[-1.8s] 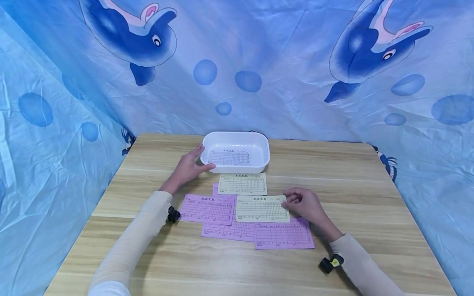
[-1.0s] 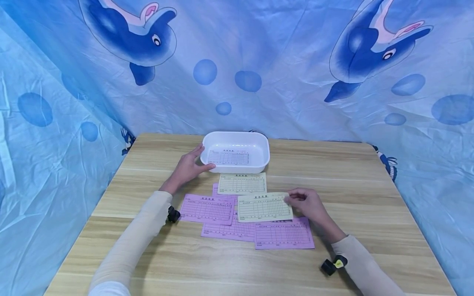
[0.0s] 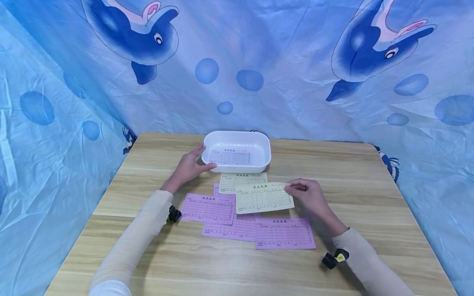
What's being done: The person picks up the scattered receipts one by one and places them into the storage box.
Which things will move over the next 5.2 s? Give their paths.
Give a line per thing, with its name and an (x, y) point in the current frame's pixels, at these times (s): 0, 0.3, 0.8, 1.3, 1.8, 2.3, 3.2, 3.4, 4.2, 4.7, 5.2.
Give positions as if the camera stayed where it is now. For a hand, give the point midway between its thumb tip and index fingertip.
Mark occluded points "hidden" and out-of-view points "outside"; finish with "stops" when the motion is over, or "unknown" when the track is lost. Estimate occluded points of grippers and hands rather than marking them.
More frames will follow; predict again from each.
yellow receipt: (264, 197) (264, 190) (258, 174) (249, 157) (242, 144) (237, 143) (230, 149) (228, 150) (230, 155) stops
right hand: (283, 189) (283, 180) (279, 164) (270, 148) (260, 137) (254, 136) (243, 141) (241, 142) (246, 137) (260, 146) (281, 172)

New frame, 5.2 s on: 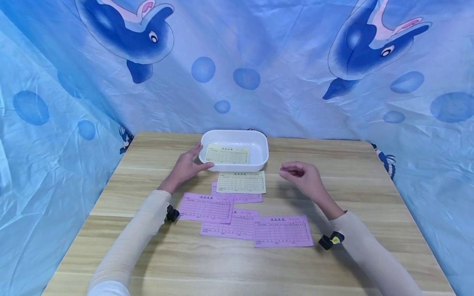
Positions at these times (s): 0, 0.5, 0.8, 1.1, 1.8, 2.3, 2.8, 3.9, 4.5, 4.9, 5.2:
pink receipt: (283, 231) (283, 231) (283, 231) (283, 231) (284, 231) (283, 233) (285, 229) (282, 205) (272, 182) (262, 169) (255, 162)
right hand: (278, 171) (293, 192) (296, 201) (298, 211) (298, 219) (298, 223) (300, 220) (300, 197) (291, 175) (282, 163) (274, 155)

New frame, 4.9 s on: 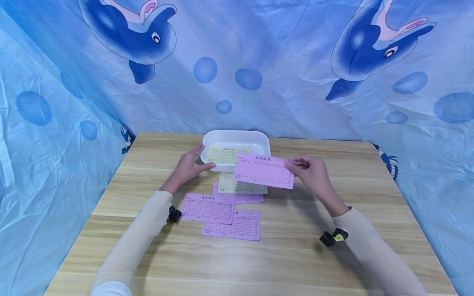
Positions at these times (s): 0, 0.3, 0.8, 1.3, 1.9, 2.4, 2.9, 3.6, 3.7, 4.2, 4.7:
pink receipt: (264, 170) (257, 163) (248, 149) (239, 141) (230, 146) (228, 150) (228, 154) stops
right hand: (284, 164) (276, 155) (265, 140) (254, 132) (244, 137) (241, 140) (239, 142) (246, 137) (247, 139) (242, 164) (235, 184)

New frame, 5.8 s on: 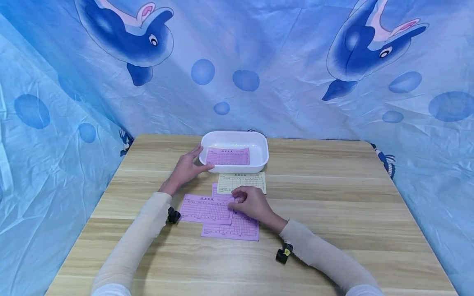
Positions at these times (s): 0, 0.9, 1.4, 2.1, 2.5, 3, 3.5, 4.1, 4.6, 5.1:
pink receipt: (207, 210) (207, 209) (209, 208) (212, 205) (218, 204) (222, 194) (226, 178) (229, 155) (232, 143) (230, 142)
right hand: (225, 202) (226, 204) (227, 202) (230, 198) (234, 194) (240, 185) (246, 167) (248, 144) (250, 132) (247, 133)

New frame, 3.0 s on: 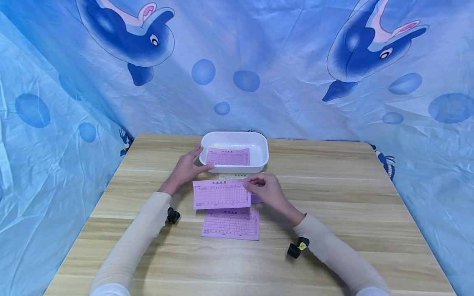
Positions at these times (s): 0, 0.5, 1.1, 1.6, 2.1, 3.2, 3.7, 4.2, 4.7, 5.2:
pink receipt: (222, 194) (226, 178) (229, 155) (232, 143) (230, 142) (226, 154) stops
right hand: (240, 185) (246, 168) (248, 144) (250, 132) (247, 133) (238, 144) (242, 141) (251, 139) (264, 149) (269, 163)

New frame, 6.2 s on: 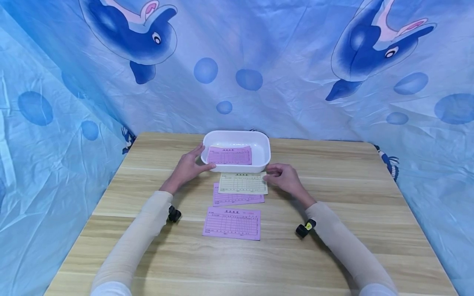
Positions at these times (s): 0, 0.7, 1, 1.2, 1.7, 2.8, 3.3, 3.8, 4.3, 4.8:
yellow receipt: (243, 183) (243, 184) (243, 185) (243, 185) (244, 184) (244, 172) (243, 160) (243, 146) (243, 137) (237, 142)
right hand: (261, 174) (259, 178) (258, 179) (258, 179) (259, 178) (262, 164) (261, 152) (261, 137) (259, 129) (252, 133)

